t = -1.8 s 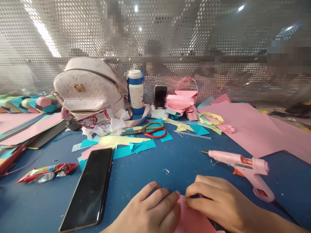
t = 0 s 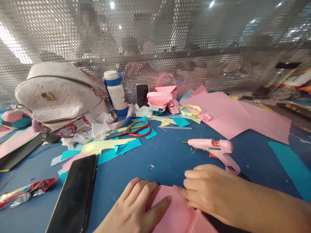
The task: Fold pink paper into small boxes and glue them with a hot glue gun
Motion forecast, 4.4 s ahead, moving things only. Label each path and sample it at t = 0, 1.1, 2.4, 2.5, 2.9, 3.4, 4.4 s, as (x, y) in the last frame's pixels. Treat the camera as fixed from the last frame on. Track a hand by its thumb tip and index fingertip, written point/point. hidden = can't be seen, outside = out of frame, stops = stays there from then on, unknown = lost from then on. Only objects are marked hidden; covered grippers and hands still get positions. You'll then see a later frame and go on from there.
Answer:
folded pink paper: (179, 217) outside outside outside outside (157, 227) (156, 231)
left hand: (157, 208)/(169, 197) (148, 192)/(140, 176) (150, 207)/(152, 206) (148, 207)/(153, 206) (147, 200)/(151, 201) (147, 202)/(152, 204) (138, 203)/(151, 206)
right hand: (192, 196)/(197, 207) (173, 189)/(175, 195) (170, 203)/(161, 200) (169, 202)/(160, 199) (170, 201)/(160, 203) (170, 201)/(163, 205) (169, 207)/(158, 201)

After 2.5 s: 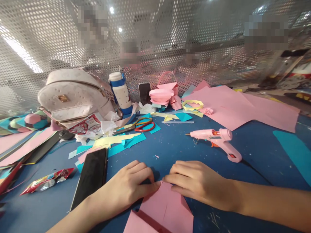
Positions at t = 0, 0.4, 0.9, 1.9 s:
folded pink paper: (162, 211) (162, 211) (163, 203) (162, 206)
left hand: (154, 187)/(159, 188) (154, 183)/(157, 183) (153, 183)/(158, 186) (145, 184)/(157, 187)

